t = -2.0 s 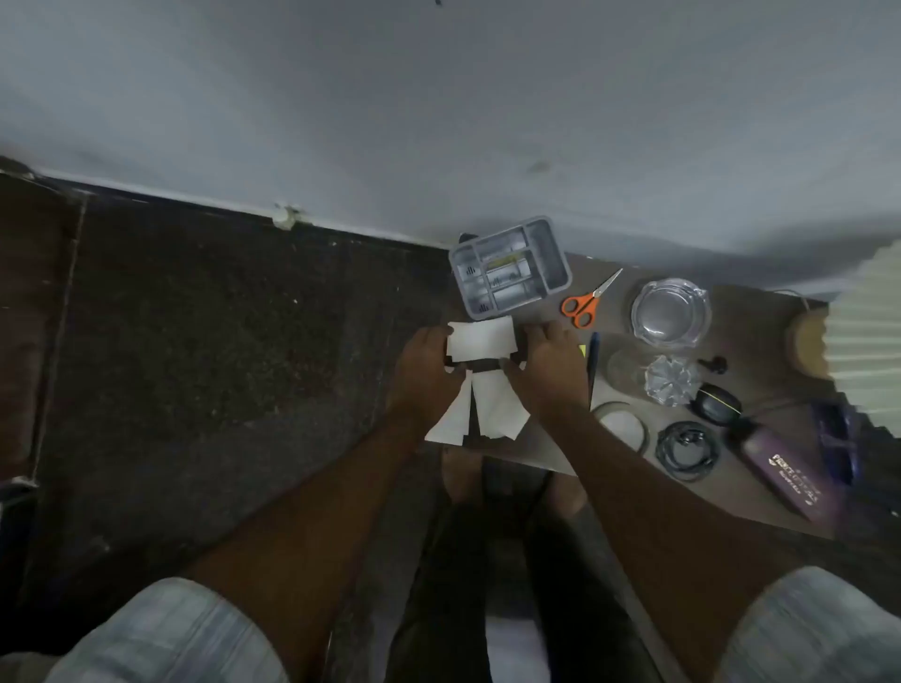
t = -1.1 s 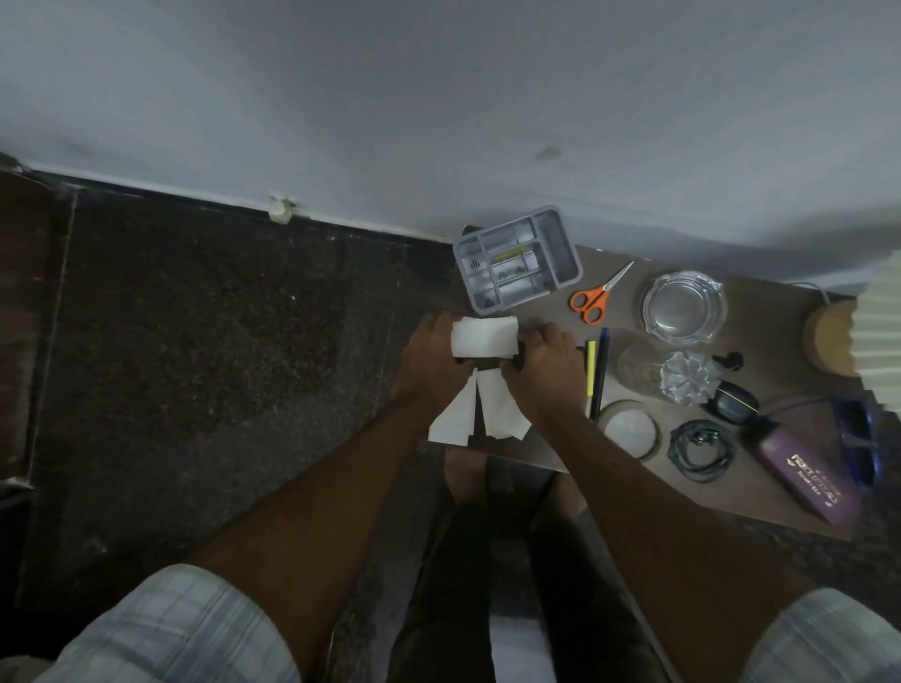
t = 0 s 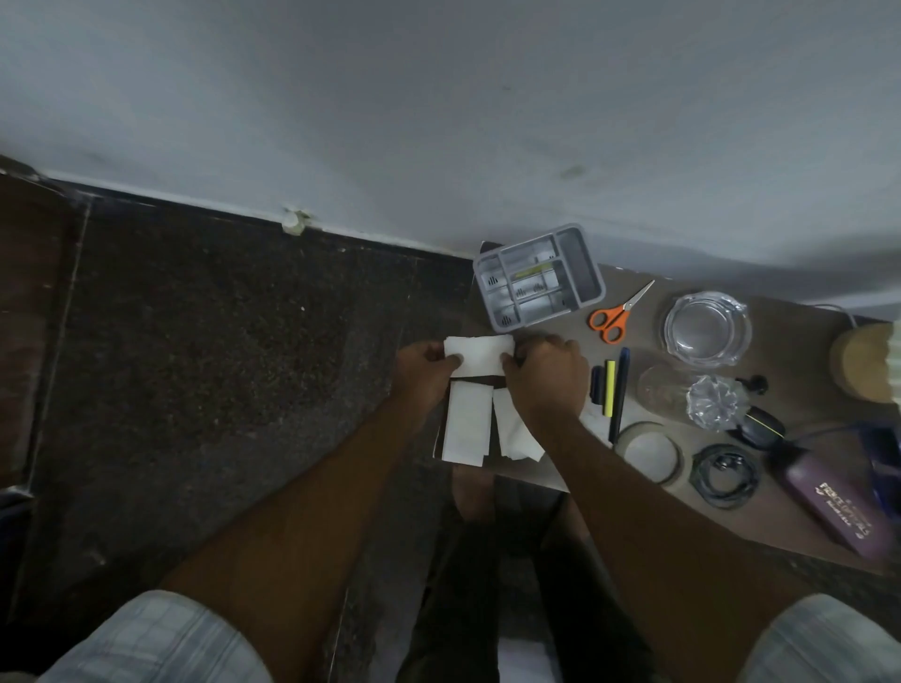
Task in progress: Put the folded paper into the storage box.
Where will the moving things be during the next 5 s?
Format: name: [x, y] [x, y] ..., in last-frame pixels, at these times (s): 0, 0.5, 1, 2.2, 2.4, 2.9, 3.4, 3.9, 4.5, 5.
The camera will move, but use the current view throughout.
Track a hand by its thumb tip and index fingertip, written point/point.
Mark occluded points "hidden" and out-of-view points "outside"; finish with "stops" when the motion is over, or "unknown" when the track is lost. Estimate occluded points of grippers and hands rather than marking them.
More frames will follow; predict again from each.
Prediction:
folded white paper: [479, 355] [491, 358] [529, 334] [528, 247] [522, 249] [521, 250] [526, 249] stops
left hand: [456, 357]/[450, 352] [466, 367]/[464, 359] [499, 344]/[499, 338] [478, 316]/[473, 300] [471, 321]/[469, 309] [464, 343]/[464, 332] [457, 359]/[459, 347] [464, 371]/[463, 359] [450, 411]/[447, 397] [450, 410]/[441, 396]
right hand: [510, 354]/[523, 357] [508, 367]/[527, 336] [564, 332]/[571, 328] [561, 231]/[545, 221] [553, 238]/[536, 226] [546, 249]/[525, 226] [540, 261]/[534, 217] [541, 295]/[545, 266] [505, 405]/[517, 388] [479, 428]/[481, 388]

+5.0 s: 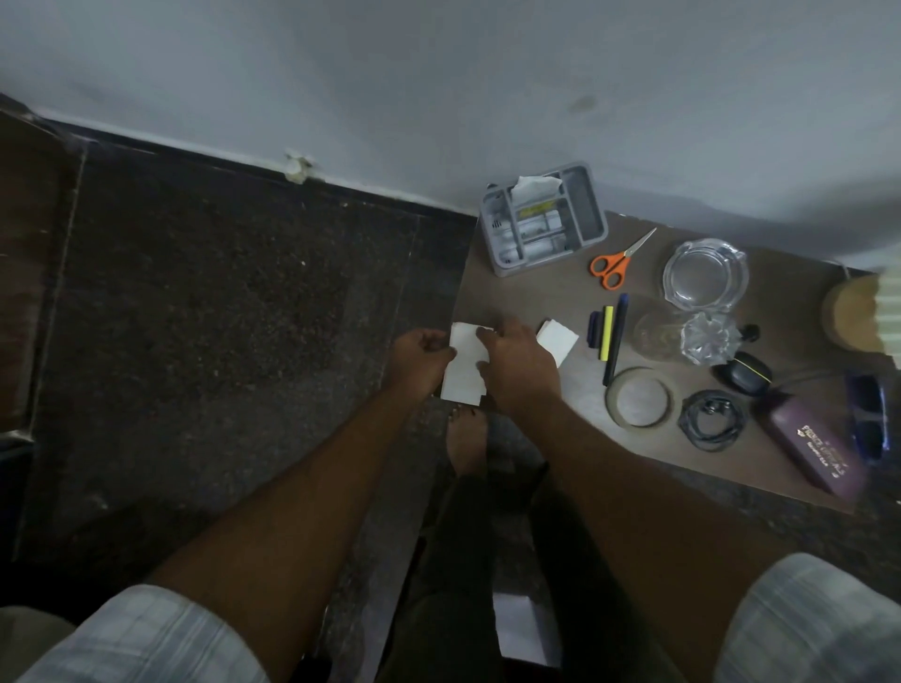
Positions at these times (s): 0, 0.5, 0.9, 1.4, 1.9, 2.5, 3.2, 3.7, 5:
folded white paper: [467, 363] [456, 349] [453, 343] [479, 314] [530, 284] [568, 245] [575, 187] [564, 191] [547, 210]
left hand: [451, 350]/[442, 338] [449, 338]/[439, 334] [450, 330]/[443, 329] [479, 303]/[477, 299] [528, 274]/[523, 268] [543, 262]/[526, 240] [552, 205]/[541, 198] [546, 199]/[543, 183] [477, 267]/[475, 259]
right hand: [479, 367]/[482, 329] [463, 355]/[469, 314] [470, 334]/[480, 305] [498, 308]/[499, 312] [526, 308]/[537, 313] [595, 236]/[599, 227] [596, 188]/[586, 163] [587, 183]/[572, 176] [567, 244]/[572, 231]

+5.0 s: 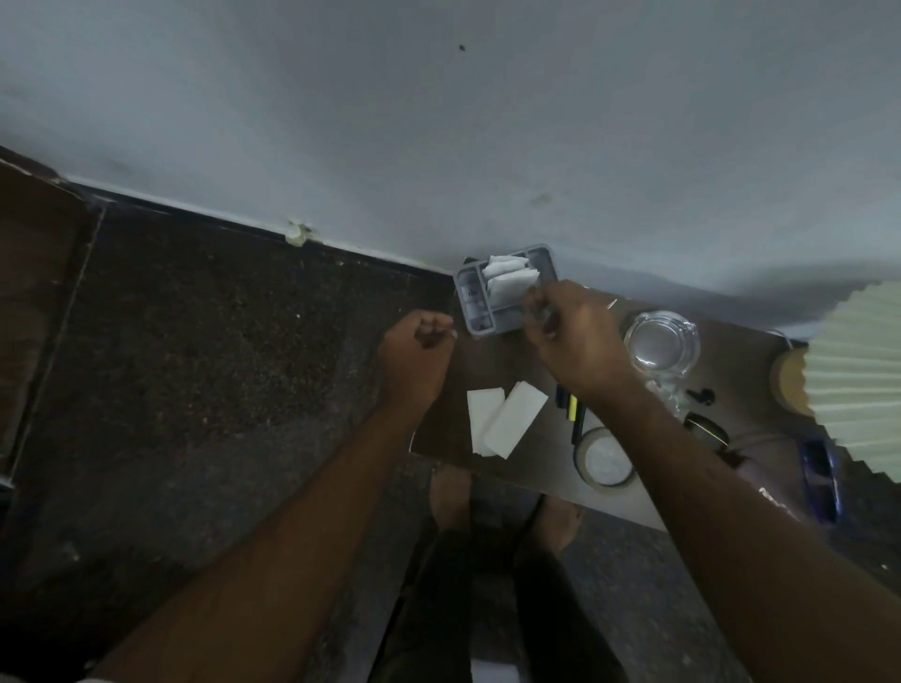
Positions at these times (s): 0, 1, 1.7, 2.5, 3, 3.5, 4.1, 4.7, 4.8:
folded white paper: [484, 417] [478, 416] [439, 396] [459, 357] [512, 335] [561, 276] [573, 251] [562, 260] [560, 259]
left hand: [448, 335]/[447, 328] [465, 406]/[457, 393] [441, 387]/[423, 379] [448, 356]/[450, 351] [487, 341]/[485, 335] [546, 274]/[544, 251] [520, 257]/[522, 237] [544, 283]/[548, 264] [548, 283]/[548, 261]
right hand: [526, 319]/[530, 308] [501, 415]/[505, 395] [447, 401]/[451, 370] [458, 382]/[473, 357] [535, 337]/[548, 345] [589, 281]/[596, 279] [602, 236]/[608, 244] [583, 249]/[585, 256] [578, 251]/[581, 258]

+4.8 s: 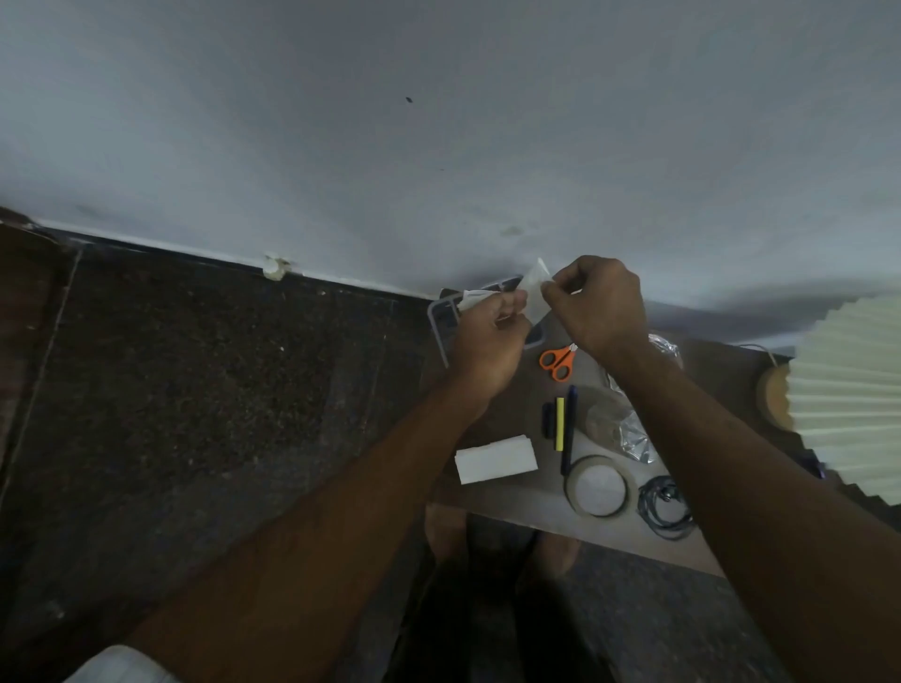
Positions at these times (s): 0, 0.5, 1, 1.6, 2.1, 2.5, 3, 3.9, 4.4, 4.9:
folded white paper: [496, 459] [496, 459] [496, 459] [487, 464] [463, 457] [423, 447] [423, 435] [463, 367] [459, 321] [452, 317]
left hand: [522, 317]/[521, 294] [519, 313]/[515, 284] [503, 367]/[510, 345] [456, 463]/[451, 445] [423, 453]/[422, 438] [413, 447]/[402, 440] [399, 440]/[398, 433] [420, 355]/[423, 352] [421, 336]/[430, 328] [428, 336]/[436, 326]
right hand: [550, 283]/[554, 290] [527, 303]/[546, 294] [538, 342]/[543, 337] [505, 451]/[510, 440] [477, 449]/[486, 435] [434, 438]/[442, 425] [446, 438]/[455, 418] [476, 367]/[499, 374] [466, 323]/[485, 327] [448, 324]/[466, 323]

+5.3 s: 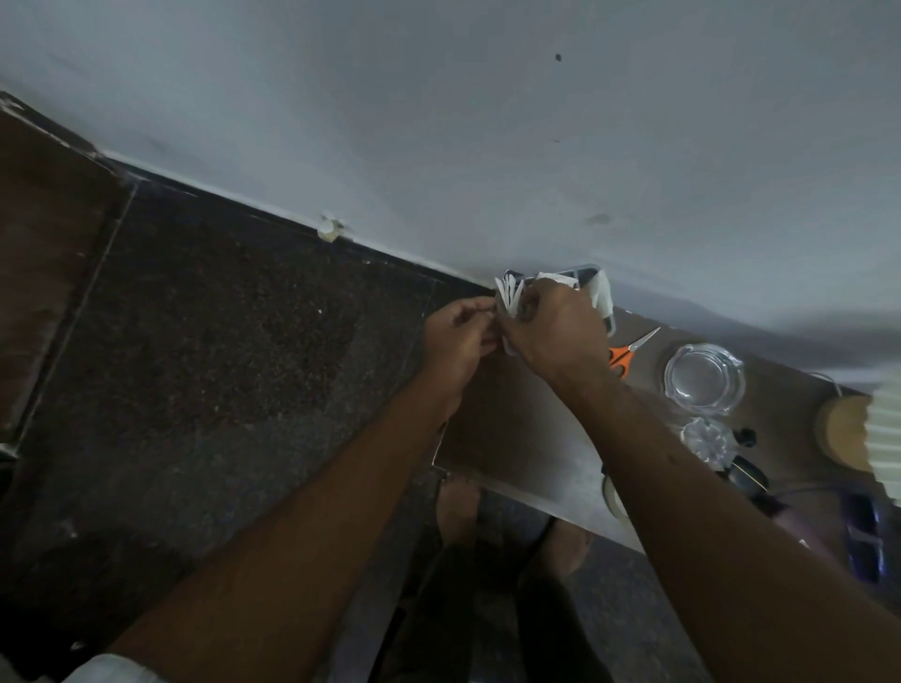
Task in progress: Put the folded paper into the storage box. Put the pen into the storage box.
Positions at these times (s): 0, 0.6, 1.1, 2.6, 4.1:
yellow pen: [609, 424] [609, 424] [609, 424] hidden [581, 333]
left hand: [487, 320]/[497, 308] [505, 374]/[509, 363] [554, 442]/[566, 433] [579, 423]/[582, 410] [550, 374]/[551, 360]
right hand: [502, 310]/[523, 311] [545, 377]/[546, 377] [600, 449]/[605, 444] [618, 411]/[615, 403] [601, 332]/[601, 328]

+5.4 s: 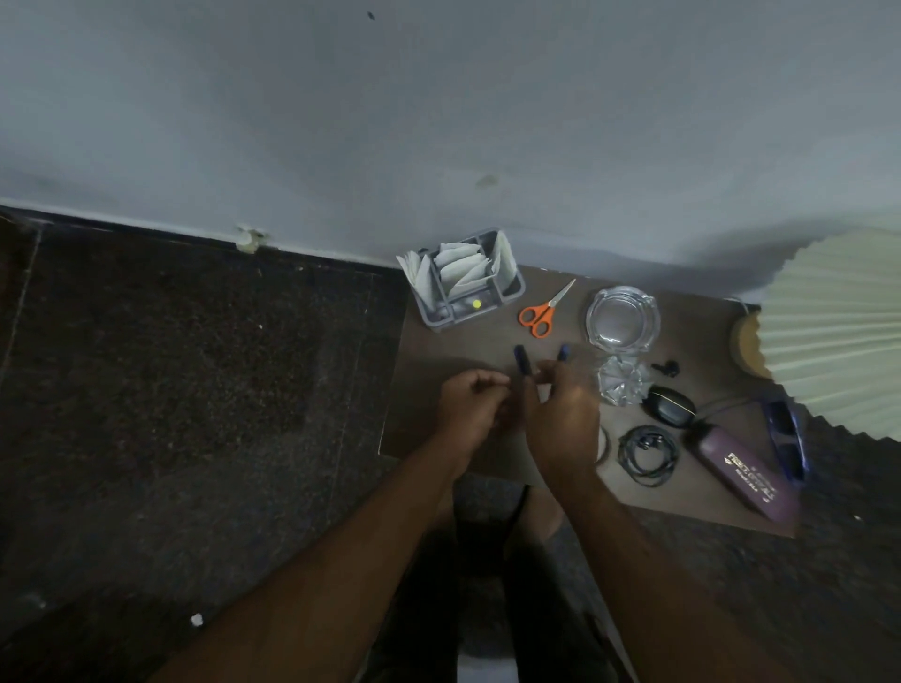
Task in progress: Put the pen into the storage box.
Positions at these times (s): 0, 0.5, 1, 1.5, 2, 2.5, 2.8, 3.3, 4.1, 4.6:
dark blue pen: [563, 356] [565, 360] [543, 361] [526, 363] [517, 392] [524, 401] [538, 408] [536, 383] [500, 294] [477, 277]
dark blue pen cap: [522, 360] [522, 356] [511, 355] [491, 358] [483, 346] [500, 351] [521, 363] [522, 347] [515, 250] [490, 247]
left hand: [503, 394]/[509, 387] [530, 353]/[519, 370] [520, 358]/[510, 372] [500, 371]/[499, 370] [494, 359]/[491, 355] [502, 366]/[505, 362] [520, 381]/[523, 377] [524, 365]/[524, 359] [467, 305]/[460, 284] [443, 296]/[442, 271]
right hand: [532, 381]/[539, 376] [561, 396]/[556, 389] [549, 394]/[543, 390] [519, 380]/[532, 385] [523, 410]/[521, 409] [522, 390]/[510, 393] [525, 336]/[517, 390] [518, 317]/[517, 363] [513, 267]/[512, 253] [492, 262]/[501, 233]

